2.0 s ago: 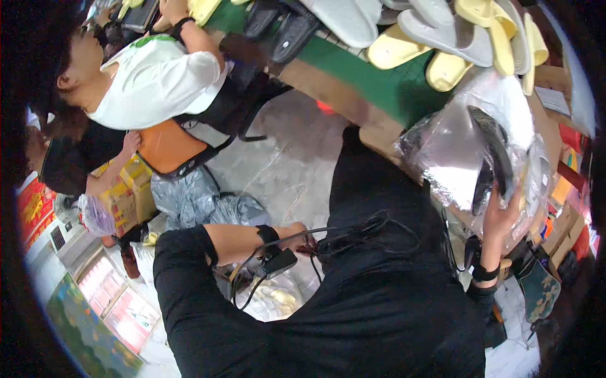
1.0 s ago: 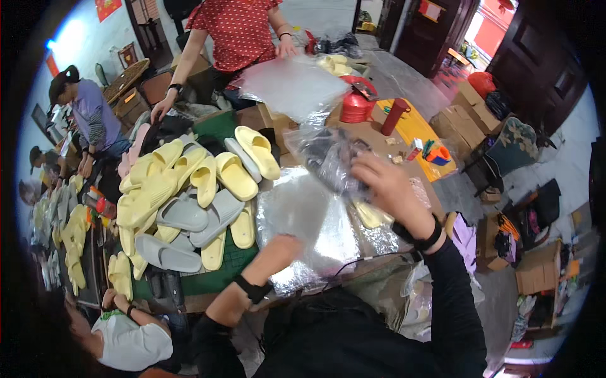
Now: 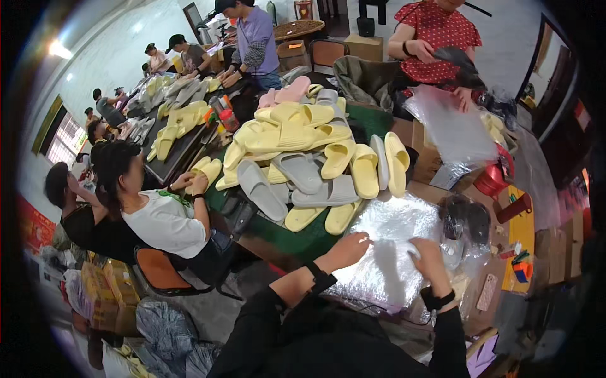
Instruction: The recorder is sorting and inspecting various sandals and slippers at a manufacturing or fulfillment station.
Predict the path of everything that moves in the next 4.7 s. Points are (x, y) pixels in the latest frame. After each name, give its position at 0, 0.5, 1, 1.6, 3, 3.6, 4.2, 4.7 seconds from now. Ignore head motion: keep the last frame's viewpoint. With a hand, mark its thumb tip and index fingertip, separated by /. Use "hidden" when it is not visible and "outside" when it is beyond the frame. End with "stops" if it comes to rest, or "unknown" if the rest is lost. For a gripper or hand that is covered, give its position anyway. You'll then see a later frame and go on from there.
yellow slipper: (317, 137) (317, 137) (318, 134) (403, 241) (416, 265) stops
left hand: (366, 247)/(371, 242) (276, 155)/(264, 155) (298, 159)/(301, 151) (356, 284)/(363, 278) (381, 239)/(386, 239) (377, 371)/(389, 365) (266, 311)/(290, 317) (293, 339)/(328, 340)
right hand: (415, 253)/(415, 242) (361, 272)/(363, 266) (343, 271)/(349, 264) (393, 262)/(413, 251) (313, 299)/(313, 283) (319, 315)/(304, 300) (315, 305)/(313, 299) (315, 274)/(314, 257)

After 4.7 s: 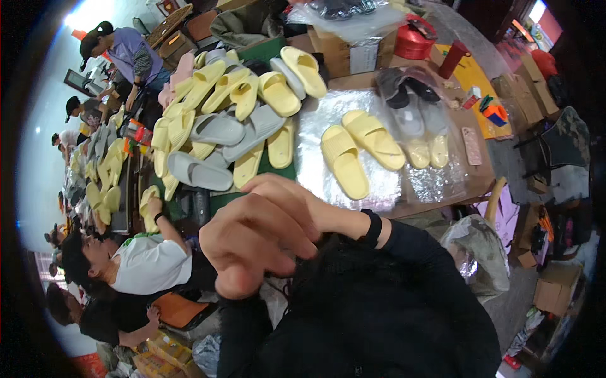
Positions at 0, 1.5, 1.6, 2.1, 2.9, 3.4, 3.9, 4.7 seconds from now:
yellow slipper: (373, 139) (361, 214) (372, 231) (365, 229) (326, 163) (409, 189) (450, 303) hidden
yellow slipper: (345, 162) (351, 182) (359, 198) (396, 208) (359, 155) (439, 199) (456, 314) hidden
clear plastic bag: hidden (352, 146) (352, 146) (352, 146) (351, 150) (424, 203) (459, 312) hidden
green woven sack: (471, 253) (471, 253) (471, 253) (471, 253) (471, 253) (471, 253) (454, 267) (462, 263)
left hand: (225, 282)/(283, 265) (338, 211)/(340, 196) (341, 208)/(338, 188) (326, 195)/(336, 179) (335, 188)/(342, 185) (403, 278)/(418, 274) (423, 271)/(418, 256) (409, 266)/(414, 259)
right hand: (266, 208)/(255, 191) (372, 211)/(363, 201) (385, 230)/(374, 219) (376, 228)/(379, 223) (337, 194)/(344, 185) (427, 252)/(443, 246) (456, 317)/(459, 314) (436, 239)/(432, 237)

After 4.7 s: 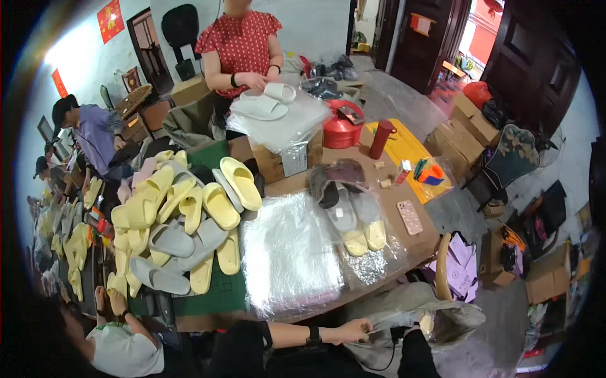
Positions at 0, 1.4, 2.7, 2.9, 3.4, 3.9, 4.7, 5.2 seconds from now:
bagged pair of black slippers: (338, 182) (335, 197) (441, 319) (453, 316) (407, 309) (385, 309) (406, 315) (427, 312)
bagged pair of gray slippers: (351, 212) (349, 220) (428, 334) (433, 325) hidden hidden hidden hidden
bagged pair of yellow slippers: (365, 238) (354, 239) (419, 355) (422, 347) (389, 344) (370, 343) (390, 344) (368, 328)
green woven sack: (417, 321) (415, 315) (447, 325) (442, 329) (439, 328) (439, 328) (438, 319) (433, 326)
left hand: (366, 338)/(370, 331) (346, 308)/(344, 305) (371, 283)/(373, 286) (372, 288)/(371, 289) (373, 290)/(370, 289) (371, 287)/(368, 288) (388, 287)/(383, 288) (381, 296)/(380, 291)
right hand: (391, 306)/(387, 305) (370, 219)/(373, 216) (406, 325)/(408, 320) (404, 320)/(405, 313) (357, 333)/(353, 335) (332, 323)/(330, 328) (348, 339)/(348, 344) (357, 308)/(356, 310)

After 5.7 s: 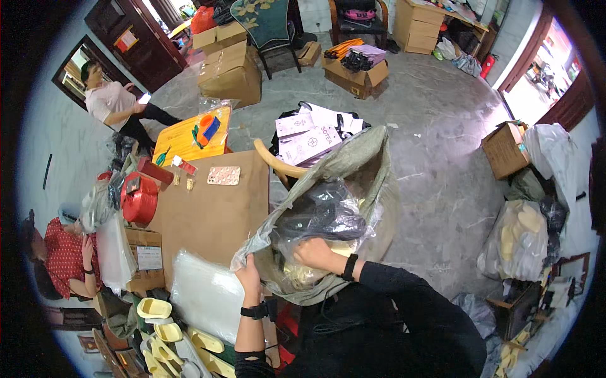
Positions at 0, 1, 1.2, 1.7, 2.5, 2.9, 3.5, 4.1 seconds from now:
bagged pair of black slippers: (324, 214) (346, 201) (352, 198) (346, 199) stops
bagged pair of yellow slippers: (308, 269) (324, 259) stops
green woven sack: (331, 215) (336, 210) (340, 214) (322, 220) (330, 226) (335, 231) (327, 231) (335, 229)
left hand: (250, 254)/(248, 248) (240, 259)/(244, 255) (248, 240)/(255, 236) (244, 251)/(250, 246) (264, 252)/(250, 244) (292, 278)/(276, 271) (294, 281)/(288, 281) (281, 309)/(281, 303)
right hand: (296, 259)/(302, 257) (338, 215)/(343, 214) (341, 216)/(350, 207) (359, 238)/(361, 232) (379, 269)/(388, 261) (388, 277)/(386, 274) (366, 277)/(361, 269) (380, 267)/(383, 263)

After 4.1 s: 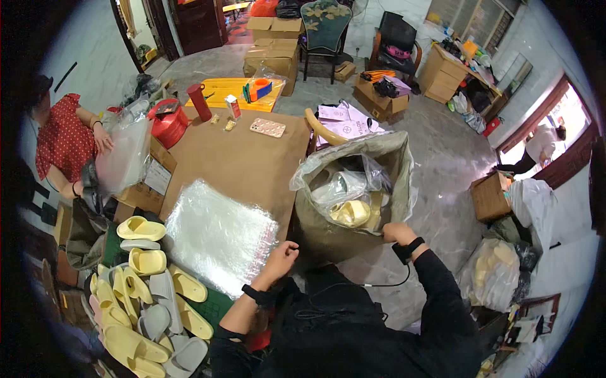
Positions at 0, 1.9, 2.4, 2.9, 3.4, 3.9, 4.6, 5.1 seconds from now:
bagged pair of gray slippers: (339, 188) (339, 184) (384, 181) (382, 176) (382, 176) hidden hidden hidden
bagged pair of yellow slippers: (351, 214) (351, 214) (351, 214) (354, 215) (373, 216) hidden hidden hidden
green woven sack: (355, 197) (350, 194) (355, 195) (353, 196) (352, 196) (354, 185) (355, 173) (355, 173)
left hand: (297, 252)/(297, 247) (361, 252)/(377, 247) (360, 250)/(376, 242) (360, 249)/(374, 242) (359, 246)/(372, 238) (343, 242)/(347, 228) (257, 267)/(254, 256) (191, 316)/(199, 318)
right hand: (387, 238)/(389, 236) (348, 214)/(337, 189) (387, 204)/(386, 200) (347, 229)/(342, 224) (366, 216)/(361, 212) (329, 166)/(324, 153) (332, 273)/(306, 264) (250, 310)/(243, 307)

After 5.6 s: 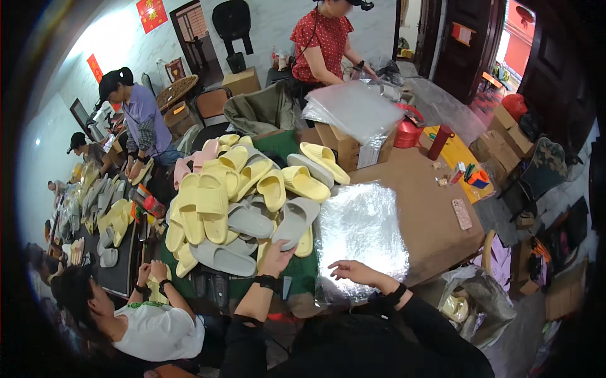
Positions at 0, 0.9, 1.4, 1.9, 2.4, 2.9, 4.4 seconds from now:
gray slipper: (295, 222) (349, 227) (393, 240) (364, 263) (373, 234) (382, 233) (399, 272)
gray slipper: hidden (335, 237) (335, 237) (335, 237) (335, 237) (349, 233) (385, 270)
left hand: (282, 242)/(283, 238) (356, 279)/(359, 269) (351, 295)/(353, 277) (355, 294)/(350, 274) (344, 298)/(351, 283) (345, 300)/(351, 289) (349, 273)/(357, 259)
right hand: (333, 274)/(327, 270) (355, 242)/(354, 223) (400, 249)/(407, 233) (362, 273)/(360, 271) (348, 256)/(351, 244) (348, 242)/(357, 229) (412, 267)/(404, 265)

